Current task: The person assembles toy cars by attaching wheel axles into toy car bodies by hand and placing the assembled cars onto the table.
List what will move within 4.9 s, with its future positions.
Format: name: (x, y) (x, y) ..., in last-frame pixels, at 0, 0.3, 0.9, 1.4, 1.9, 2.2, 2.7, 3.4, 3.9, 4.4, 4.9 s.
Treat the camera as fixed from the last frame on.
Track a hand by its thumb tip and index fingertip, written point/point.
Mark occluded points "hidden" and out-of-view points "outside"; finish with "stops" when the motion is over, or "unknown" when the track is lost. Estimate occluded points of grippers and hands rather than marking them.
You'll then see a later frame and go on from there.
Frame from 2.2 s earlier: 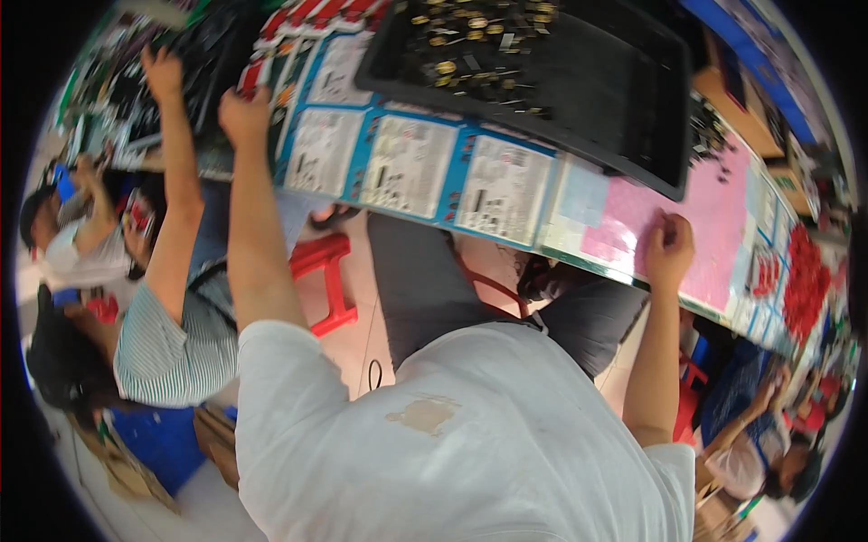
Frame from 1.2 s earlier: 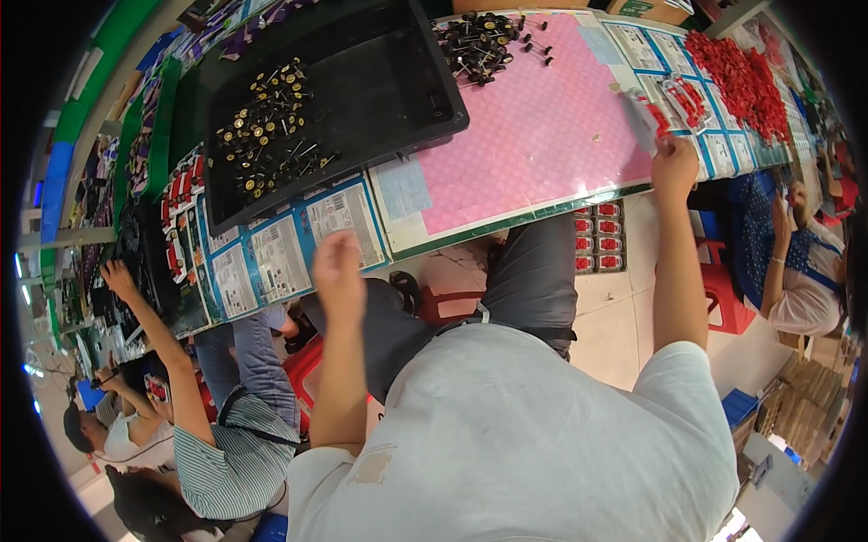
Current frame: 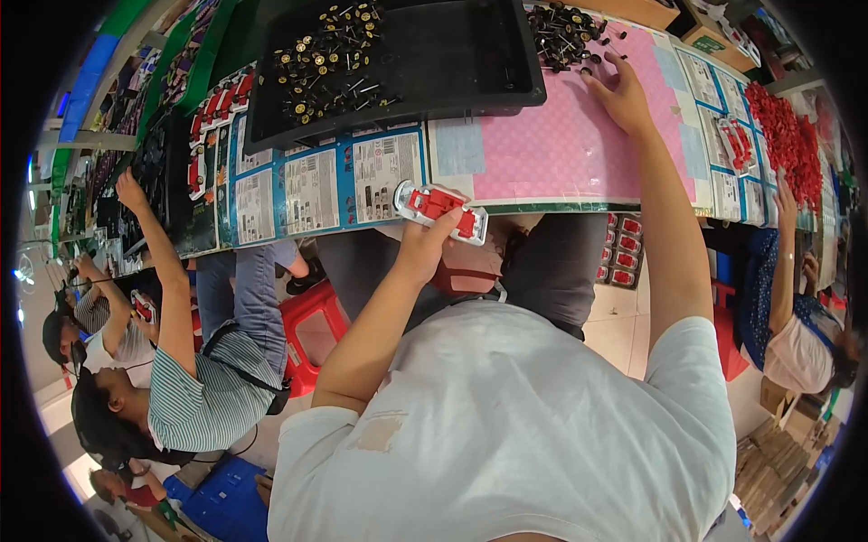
red and white toy car: (441, 211) (430, 210) (434, 213) (417, 209) (410, 204) (438, 205) (419, 224) (262, 196) (224, 176) (204, 169) (208, 167)
axle with black wheels: (610, 58) (601, 99) (477, 214) (455, 211) (448, 205) (480, 214) hidden hidden hidden hidden hidden
axle with black and gold wheels: hidden hidden hidden hidden (483, 60) (439, 191) (409, 219) (254, 175) (227, 187) (210, 182) hidden
left hand: (456, 209)/(460, 201) (449, 212)/(454, 197) (457, 218)/(461, 200) (443, 212)/(446, 196) (440, 205)/(446, 197) (474, 230)/(471, 201) (470, 245)/(466, 217) (256, 181)/(269, 178) (236, 173)/(225, 184) (229, 174)/(209, 192) (228, 200)/(217, 215)
right hand: (590, 78)/(607, 57) (586, 111)/(602, 98) (477, 244)/(485, 192) (479, 185)/(483, 141) (492, 79)/(483, 48) (447, 210)/(445, 165) (425, 239)/(421, 193) (583, 140)/(586, 136) (582, 141)/(585, 138) (579, 141)/(582, 139) (597, 147)/(602, 142)

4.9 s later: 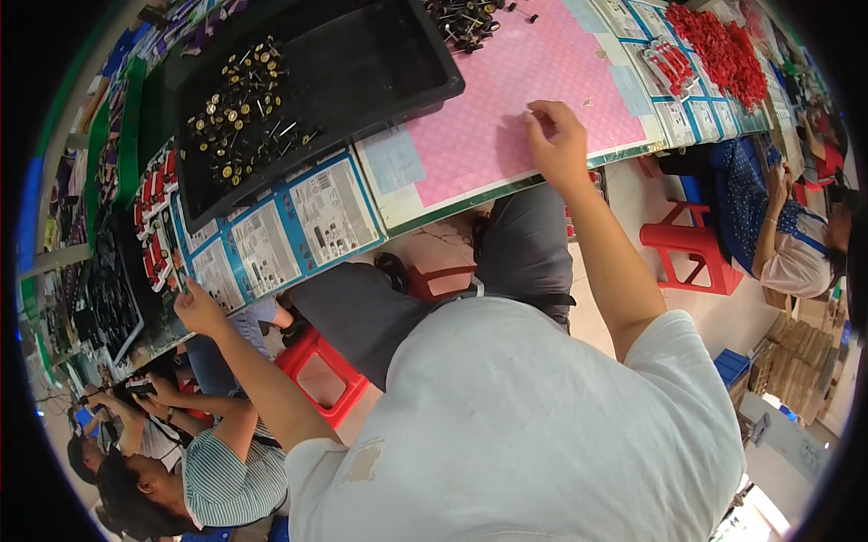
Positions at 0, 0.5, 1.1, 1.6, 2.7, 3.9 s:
red and white toy car: (663, 72) (672, 80) (449, 208) (385, 211) (393, 203) (391, 219)
axle with black wheels: hidden (534, 15) (534, 15) (540, 25) (431, 196) (417, 217)
left hand: (191, 275)/(186, 293) (242, 260)/(242, 258) (467, 205)/(455, 180) (411, 207)/(394, 192) (417, 205)/(413, 193) (421, 220)/(418, 208)
right hand: (535, 116)/(539, 110) (675, 104)/(686, 99) (538, 202)/(544, 169) (541, 31)/(539, 19) (443, 215)/(433, 171) (248, 129)/(225, 108)

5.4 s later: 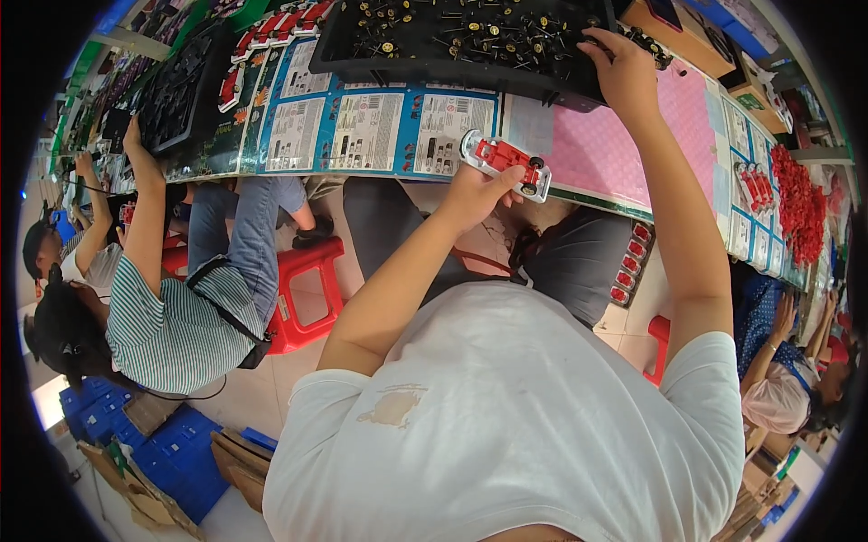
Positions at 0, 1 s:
axle with black and gold wheels: (589, 42) (491, 149)
left hand: (523, 170)/(521, 172) (529, 189)/(527, 167)
right hand: (581, 48)/(588, 31) (491, 172)/(501, 131)

